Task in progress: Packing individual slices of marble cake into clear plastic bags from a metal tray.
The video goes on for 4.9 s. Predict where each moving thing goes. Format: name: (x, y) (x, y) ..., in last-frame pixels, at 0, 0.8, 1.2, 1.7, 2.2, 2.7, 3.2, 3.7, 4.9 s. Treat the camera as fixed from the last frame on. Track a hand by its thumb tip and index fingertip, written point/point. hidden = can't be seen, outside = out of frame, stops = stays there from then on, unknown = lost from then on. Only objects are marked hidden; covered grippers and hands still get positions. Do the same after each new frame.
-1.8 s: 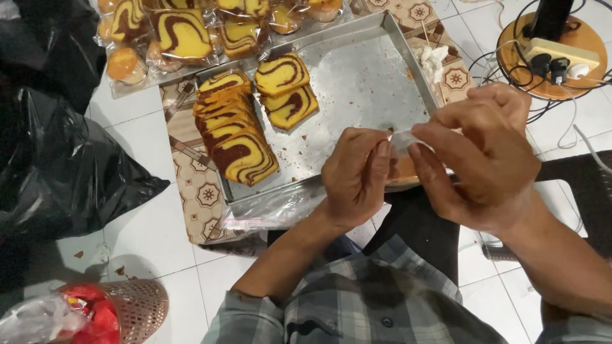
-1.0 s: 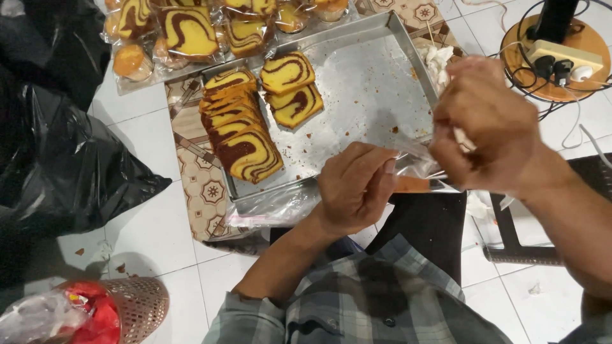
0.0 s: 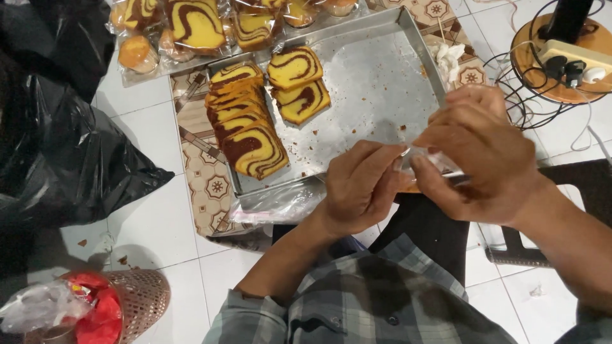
marble cake slice in clear bag: (411, 182) (411, 185) (412, 190) (407, 186) (410, 193) (379, 174) (424, 199) (438, 204) (436, 203)
left hand: (403, 169)/(403, 147) (401, 168)/(406, 151) (398, 173)/(404, 158) (401, 170)/(405, 150) (400, 173)/(406, 162) (346, 167)/(346, 157) (397, 177)/(399, 160) (411, 186)/(417, 168) (423, 179)/(431, 163)
right hand: (415, 159)/(418, 153) (416, 152)/(416, 156) (422, 156)/(433, 164) (414, 152)/(411, 157) (417, 165)/(418, 167) (470, 90)/(468, 88) (437, 169)/(437, 171) (458, 169)/(453, 161) (458, 184)/(455, 177)

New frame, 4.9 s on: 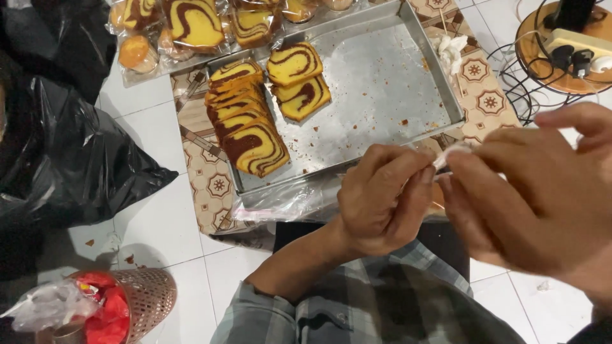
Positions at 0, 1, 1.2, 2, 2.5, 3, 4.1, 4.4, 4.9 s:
marble cake slice in clear bag: (437, 196) (434, 208) (431, 203) (424, 196) (354, 148) (429, 127) (448, 197) (446, 206) (444, 214)
left hand: (423, 172)/(429, 155) (425, 182)/(431, 165) (418, 182)/(424, 163) (414, 174)/(419, 151) (317, 137)/(317, 128) (432, 143)/(432, 127) (432, 162)/(438, 170) (428, 171)/(435, 178) (427, 175)/(433, 180)
right hand: (459, 176)/(456, 169) (450, 162)/(460, 166) (464, 131)/(475, 148) (435, 162)/(435, 161) (497, 106)/(507, 115) (405, 208)/(422, 143) (498, 189)/(491, 182) (501, 196)/(492, 184) (493, 195)/(488, 185)

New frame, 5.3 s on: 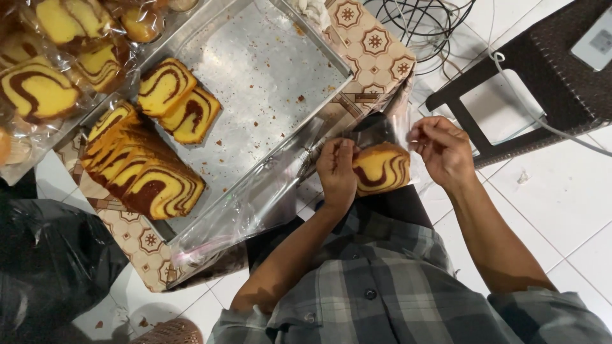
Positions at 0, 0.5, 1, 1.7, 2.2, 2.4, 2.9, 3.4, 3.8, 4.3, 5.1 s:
marble cake slice in clear bag: (382, 168) (385, 171) (397, 147) (389, 153) (387, 158) (387, 153) (380, 141) (375, 159) (375, 159) (386, 138) (383, 167)
left hand: (345, 140)/(354, 145) (349, 139)/(357, 142) (357, 128)/(358, 120) (362, 127)/(363, 118) (360, 131)/(364, 127) (359, 130)/(364, 131) (365, 167)/(368, 160) (364, 196)/(366, 195) (356, 190)/(358, 186) (364, 153)/(367, 146) (368, 199)/(367, 195)
right hand: (427, 125)/(418, 124) (412, 124)/(410, 122) (446, 115)/(441, 119) (434, 118)/(429, 118) (434, 118)/(431, 119) (441, 118)/(439, 119) (421, 165)/(419, 159) (407, 197)/(401, 193) (410, 185)/(403, 186) (437, 151)/(427, 158) (421, 192)/(418, 194)

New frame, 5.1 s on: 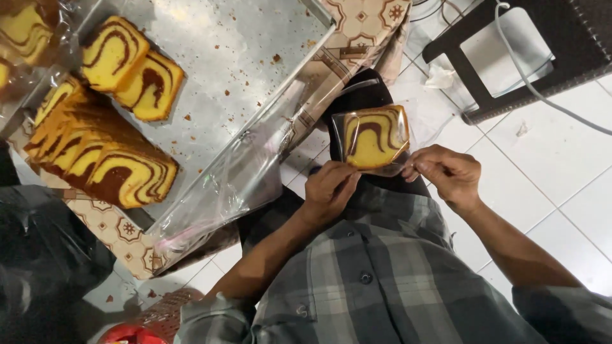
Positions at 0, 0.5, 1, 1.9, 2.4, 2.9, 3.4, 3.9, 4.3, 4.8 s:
marble cake slice in clear bag: (376, 138) (378, 138) (378, 137) (375, 140) (365, 139) (374, 139) (362, 175) (368, 188) (363, 188) (361, 190)
left hand: (360, 175)/(358, 171) (354, 161)/(358, 165) (353, 150)/(355, 162) (348, 151)/(348, 160) (345, 152)/(341, 154) (356, 157)/(362, 141) (343, 153)/(341, 148) (354, 174)/(349, 159) (343, 173)/(344, 159) (342, 180)/(340, 162)
right hand: (419, 163)/(415, 165) (418, 146)/(412, 153) (413, 137)/(412, 150) (413, 139)/(411, 147) (356, 158)/(358, 125) (375, 164)/(379, 123) (431, 161)/(411, 137) (423, 162)/(423, 156) (416, 184)/(416, 166) (415, 171)/(417, 150)

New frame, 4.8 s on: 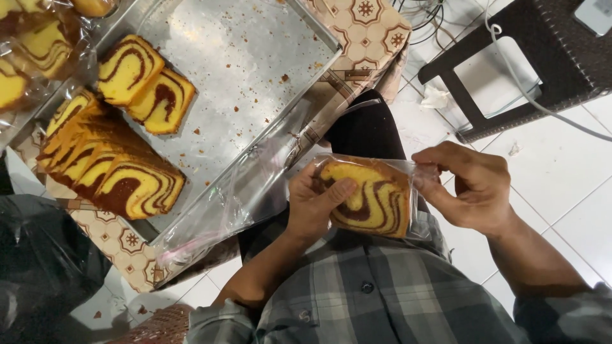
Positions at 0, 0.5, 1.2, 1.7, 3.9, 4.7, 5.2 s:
marble cake slice in clear bag: (367, 197) (364, 198) (353, 186) (352, 188) hidden hidden hidden
left hand: (349, 187)/(347, 169) (347, 186)/(347, 167) (344, 184)/(329, 165) (336, 188)/(323, 165) outside (296, 162)/(273, 146) (292, 187)/(276, 173)
right hand: (419, 179)/(422, 159) (430, 173)/(425, 163) (409, 185)/(413, 180) (414, 179)/(410, 177) (392, 111)/(402, 78) (376, 118)/(391, 94) (340, 146)/(343, 142)

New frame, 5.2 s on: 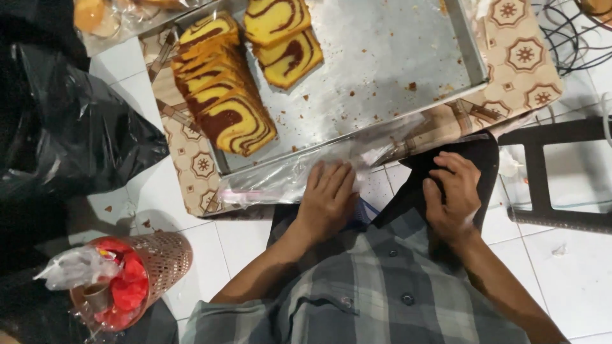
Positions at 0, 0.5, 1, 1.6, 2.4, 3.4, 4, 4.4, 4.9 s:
empty clear plastic bag: hidden hidden hidden hidden (345, 169) (325, 179) (336, 177) (388, 155) (375, 174)
left hand: (361, 187)/(355, 167) (341, 184)/(329, 164) (341, 171)/(335, 169) (338, 162)/(335, 163) (328, 191)/(332, 178) (324, 178)/(319, 184) (326, 182)/(324, 172) (332, 188)/(327, 171) (331, 205)/(353, 157)
right hand: (425, 175)/(429, 172) (399, 180)/(401, 181) (382, 183)/(385, 176) (363, 162)/(364, 134) (375, 153)/(376, 137) (337, 180)/(327, 173) (352, 171)/(349, 175) (432, 112)/(428, 113) (430, 116)/(428, 124)

